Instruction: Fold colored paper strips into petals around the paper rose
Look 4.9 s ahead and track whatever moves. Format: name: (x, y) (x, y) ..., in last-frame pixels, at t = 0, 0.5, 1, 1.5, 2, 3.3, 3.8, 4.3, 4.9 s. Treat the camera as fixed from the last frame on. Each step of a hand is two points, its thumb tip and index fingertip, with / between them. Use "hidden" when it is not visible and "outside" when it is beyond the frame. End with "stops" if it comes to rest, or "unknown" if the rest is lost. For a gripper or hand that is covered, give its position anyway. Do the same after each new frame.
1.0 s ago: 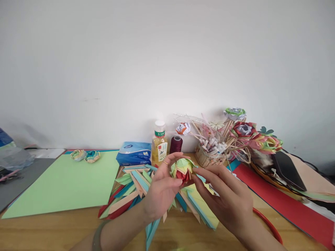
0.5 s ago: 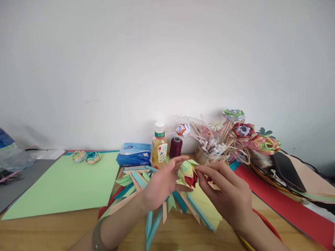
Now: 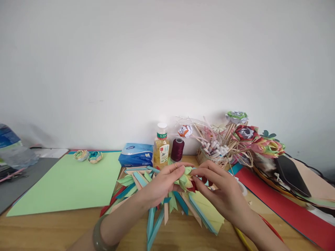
green, yellow and red paper rose: (187, 179) (189, 170) (188, 168) (187, 168) (193, 165) (189, 167) (185, 164) (186, 169) (190, 172)
left hand: (187, 165)/(194, 164) (185, 166)/(193, 158) (183, 167)/(188, 153) (187, 173)/(188, 155) (189, 172)/(186, 150) (192, 178)/(183, 155) (173, 153)/(193, 165) (179, 158)/(190, 160) (183, 166)/(191, 156)
right hand: (197, 176)/(190, 177) (199, 173)/(196, 176) (197, 174)/(192, 176) (196, 175)/(193, 179) (199, 170)/(200, 177) (198, 180)/(194, 181) (201, 180)/(192, 181) (209, 168)/(200, 166) (202, 169)/(196, 168)

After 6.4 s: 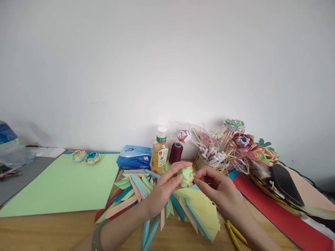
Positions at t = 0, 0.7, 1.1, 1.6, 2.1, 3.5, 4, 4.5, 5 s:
green, yellow and red paper rose: (187, 176) (189, 180) (188, 180) (187, 180) (187, 179) (186, 183) (186, 185) (187, 189) (187, 191)
left hand: (182, 174)/(190, 164) (185, 182)/(195, 174) (183, 180)/(195, 173) (183, 180)/(194, 171) (183, 181)/(193, 171) (181, 196)/(191, 177) (182, 201)/(193, 182) (184, 203)/(197, 189) (186, 206)/(199, 194)
right hand: (193, 177)/(194, 182) (194, 182)/(195, 188) (194, 183)/(191, 187) (195, 185)/(191, 186) (193, 182)/(190, 186) (194, 187)/(190, 192) (193, 192)/(192, 198) (193, 191)/(195, 202) (191, 195)/(195, 203)

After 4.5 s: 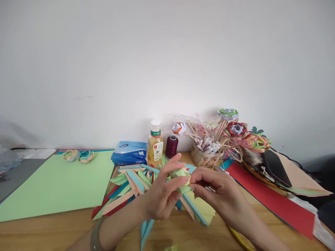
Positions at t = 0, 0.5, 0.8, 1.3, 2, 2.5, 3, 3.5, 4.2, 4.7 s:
left hand: (178, 195)/(190, 180) (180, 197)/(192, 185) (180, 194)/(191, 183) (182, 197)/(195, 187) (178, 194)/(190, 180) (177, 194)/(185, 180) (177, 193)/(188, 183) (177, 194)/(189, 193) (181, 194)/(191, 190) (181, 191)/(190, 184)
right hand: (187, 182)/(189, 193) (185, 186)/(190, 194) (187, 185)/(188, 194) (183, 188)/(192, 196) (188, 183)/(187, 190) (191, 182)/(185, 190) (190, 185)/(193, 196) (187, 189)/(192, 199) (185, 190)/(193, 200) (188, 185)/(188, 194)

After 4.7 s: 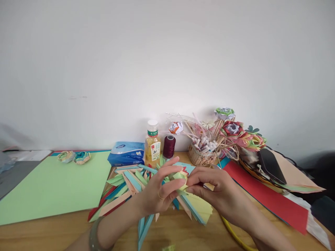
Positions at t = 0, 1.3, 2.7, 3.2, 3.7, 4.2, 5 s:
green, yellow and red paper rose: (178, 181) (179, 179) (179, 183) (179, 185) (177, 187) (176, 188) (180, 182)
left hand: (178, 191)/(186, 184) (179, 187)/(188, 180) (175, 161)/(183, 180) (177, 163)/(183, 183) (176, 162)/(185, 191) (172, 160)/(193, 189) (188, 195)/(189, 173)
right hand: (184, 184)/(184, 193) (177, 183)/(189, 189) (183, 170)/(182, 178) (185, 174)/(184, 182) (181, 174)/(188, 178) (191, 167)/(191, 171) (189, 175)/(187, 180)

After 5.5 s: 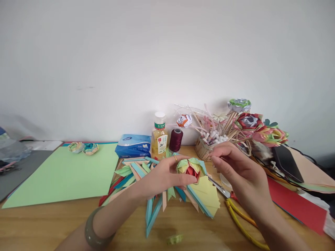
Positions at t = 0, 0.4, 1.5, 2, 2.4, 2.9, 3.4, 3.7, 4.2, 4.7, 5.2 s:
green, yellow and red paper rose: (191, 171) (188, 171) (184, 163) (186, 164) (184, 163) (184, 163) (184, 163) (185, 164) (185, 165) (186, 167) (189, 160)
left hand: (199, 180)/(197, 162) (198, 180)/(199, 168) (190, 171)/(186, 150) (189, 170)/(190, 153) (184, 167)/(188, 153) (183, 165)/(187, 153) (184, 166)/(186, 153) (185, 167)/(186, 153) (187, 168)/(187, 153) (188, 170)/(189, 161) (179, 159)/(182, 141)
right hand: (211, 155)/(210, 161) (203, 167)/(195, 169) (193, 166)/(196, 174) (194, 168)/(196, 174) (193, 167)/(190, 171) (191, 169)/(188, 170) (196, 171)/(189, 171) (194, 172)/(187, 172) (195, 174)/(191, 177) (191, 173)/(194, 181) (195, 172)/(198, 182)

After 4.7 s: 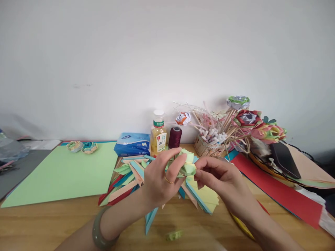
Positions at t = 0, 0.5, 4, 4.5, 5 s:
green, yellow and red paper rose: (185, 165) (187, 158) (178, 164) (178, 163) (181, 157)
left hand: (187, 167)/(187, 158) (178, 157)/(181, 139) (172, 155)/(177, 151) (170, 157)/(176, 152) (170, 146)/(183, 152)
right hand: (189, 170)/(193, 178) (194, 169)/(197, 179) (181, 173)/(184, 182) (182, 171)/(182, 180) (188, 167)/(182, 171)

